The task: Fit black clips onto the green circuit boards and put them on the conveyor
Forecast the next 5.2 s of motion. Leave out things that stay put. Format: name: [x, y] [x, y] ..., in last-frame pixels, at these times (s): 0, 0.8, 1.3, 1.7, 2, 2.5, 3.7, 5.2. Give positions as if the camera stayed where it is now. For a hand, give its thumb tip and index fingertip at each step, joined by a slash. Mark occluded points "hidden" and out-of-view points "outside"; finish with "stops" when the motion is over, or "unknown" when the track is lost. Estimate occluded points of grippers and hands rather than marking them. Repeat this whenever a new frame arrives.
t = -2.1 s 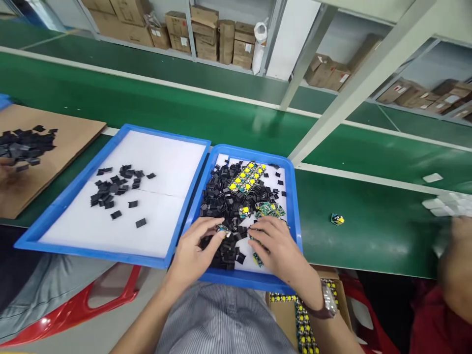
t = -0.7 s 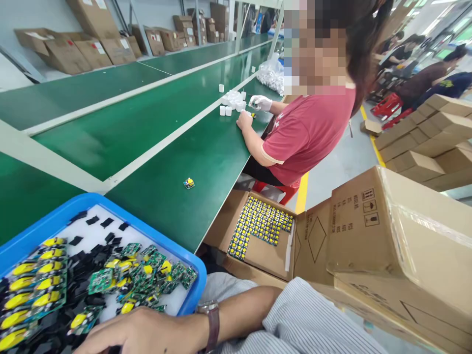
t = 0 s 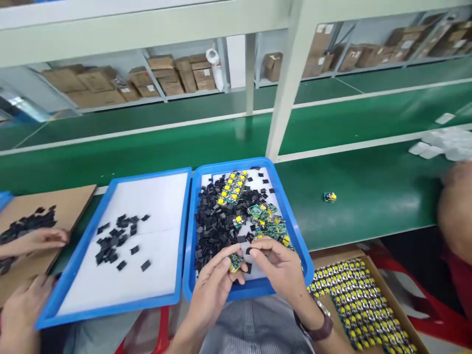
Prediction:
green circuit board with yellow part: [235, 262] [234, 266] [231, 273] [233, 277] [241, 277] [235, 278] [240, 272] [240, 284]
black plastic clip: [249, 251] [240, 265] [236, 269] [237, 272] [247, 272] [240, 270] [244, 266] [243, 275]
left hand: [232, 258]/[240, 246] [234, 274]/[236, 255] [236, 281]/[235, 266] [238, 284]/[238, 269] [246, 288]/[245, 266] [242, 284]/[238, 266] [244, 277]/[244, 264] [244, 288]/[242, 274]
right hand: [254, 251]/[250, 251] [247, 267]/[239, 268] [243, 274]/[234, 275] [245, 278]/[236, 280] [249, 274]/[247, 268] [245, 274]/[242, 276] [247, 267]/[245, 274] [247, 280]/[248, 280]

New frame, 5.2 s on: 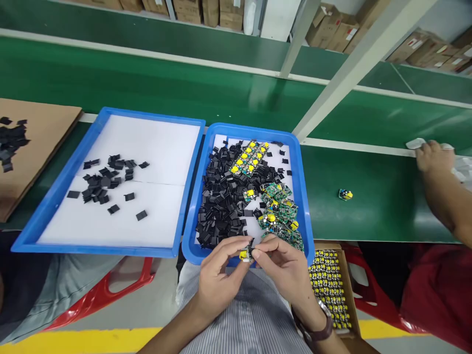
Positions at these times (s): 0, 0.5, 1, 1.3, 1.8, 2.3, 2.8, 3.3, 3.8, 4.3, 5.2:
green circuit board with yellow part: [246, 255] [248, 259] [249, 251] [247, 254] [247, 253] [243, 255] [247, 255] [245, 259] hidden hidden [275, 331]
black plastic clip: [251, 247] [252, 254] [254, 244] [252, 247] [251, 246] [248, 248] [252, 247] [248, 254] hidden hidden [284, 336]
right hand: [255, 253]/[256, 253] [255, 255]/[253, 259] [253, 262]/[257, 243] [253, 262]/[252, 248] [254, 260]/[252, 245] [251, 261]/[247, 249] [254, 261]/[252, 250] [251, 266]/[248, 254] [319, 253]/[317, 249] [375, 343]/[342, 327] outside/[280, 326]

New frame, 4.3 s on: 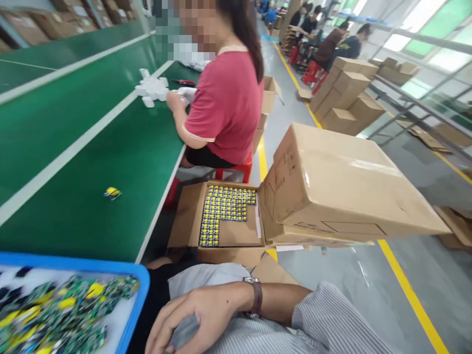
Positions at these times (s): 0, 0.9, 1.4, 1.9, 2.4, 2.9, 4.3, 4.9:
left hand: [208, 329]/[189, 282] outside outside outside outside outside outside outside
right hand: outside/[153, 352] outside outside outside outside outside outside outside

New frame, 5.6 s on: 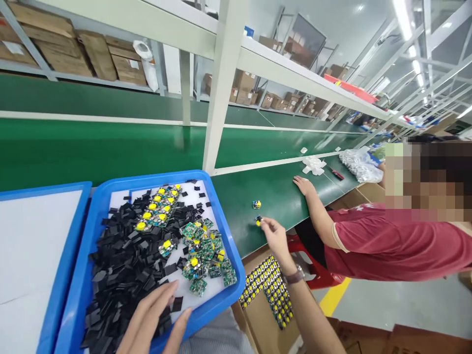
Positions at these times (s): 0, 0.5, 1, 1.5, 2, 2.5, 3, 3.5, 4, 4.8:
green circuit board with yellow part: [259, 222] [255, 201] [261, 208] stops
green circuit board with yellow part: [193, 265] [193, 265] [166, 289] [97, 345] [124, 341] [140, 332] [146, 334] [144, 344] [156, 319] [158, 334]
black plastic clip: hidden hidden hidden hidden [146, 318] [164, 305] [167, 310] [171, 312] [172, 317] [169, 325]
left hand: [186, 311]/[180, 283] [170, 313]/[173, 290] [161, 296]/[170, 284] [97, 346]/[110, 313] [138, 326]/[154, 323] [161, 312]/[165, 315] [168, 315]/[174, 315] [170, 319]/[179, 316] [157, 335]/[161, 296] [169, 347]/[172, 309]
right hand: [260, 220]/[255, 219] [247, 200]/[248, 195] [176, 269]/[177, 269] [174, 279]/[175, 285] [165, 318]/[137, 342] [173, 306]/[167, 301] [175, 314]/[169, 299] [181, 312]/[173, 310] [182, 315]/[172, 317] [177, 325]/[167, 331]

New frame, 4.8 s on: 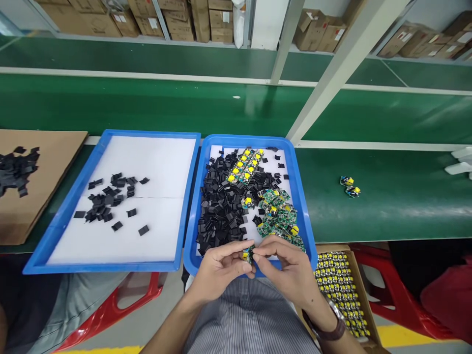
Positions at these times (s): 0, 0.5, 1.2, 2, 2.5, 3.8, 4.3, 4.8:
green circuit board with yellow part: [248, 255] [250, 261] [254, 261] [255, 267] [251, 270] [252, 282] [252, 278] [251, 275]
black plastic clip: [252, 253] [254, 256] [257, 261] [265, 262] [261, 265] [263, 277] [264, 273] [260, 270]
left hand: [253, 267]/[256, 243] [255, 271]/[259, 250] [257, 270]/[259, 248] [257, 272]/[262, 254] [256, 274]/[261, 257] [260, 286]/[265, 271] [258, 283]/[264, 267] [255, 280]/[258, 260]
right hand: [257, 256]/[252, 256] [260, 260]/[253, 264] [263, 259]/[258, 268] [265, 261]/[265, 260] [260, 264]/[260, 262] [267, 276]/[266, 276] [267, 271]/[267, 268] [262, 267]/[263, 268]

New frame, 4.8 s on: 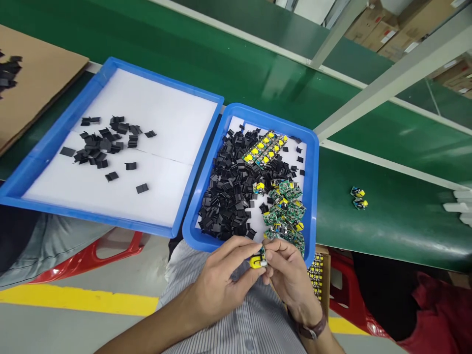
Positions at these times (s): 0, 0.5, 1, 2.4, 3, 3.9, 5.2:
green circuit board with yellow part: [258, 260] [258, 263] [261, 269] [371, 208] [368, 201] stops
black plastic clip: [264, 256] [263, 259] [265, 272] [365, 213] hidden hidden hidden
green circuit board with yellow part: [260, 187] [260, 187] [260, 187] [261, 179] [244, 177] [229, 218] [253, 236]
black plastic clip: hidden hidden hidden hidden hidden [254, 221] [258, 234]
left hand: [257, 264]/[267, 247] [255, 265]/[266, 250] [261, 285]/[267, 258] [258, 196]/[263, 181] [249, 188]/[249, 171] [228, 230]/[232, 205] [254, 234]/[264, 225]
right hand: [266, 253]/[265, 255] [264, 259]/[264, 257] [271, 285]/[265, 249] [360, 200]/[355, 197] [312, 199]/[309, 190] [261, 221]/[254, 215] [264, 240]/[257, 242]

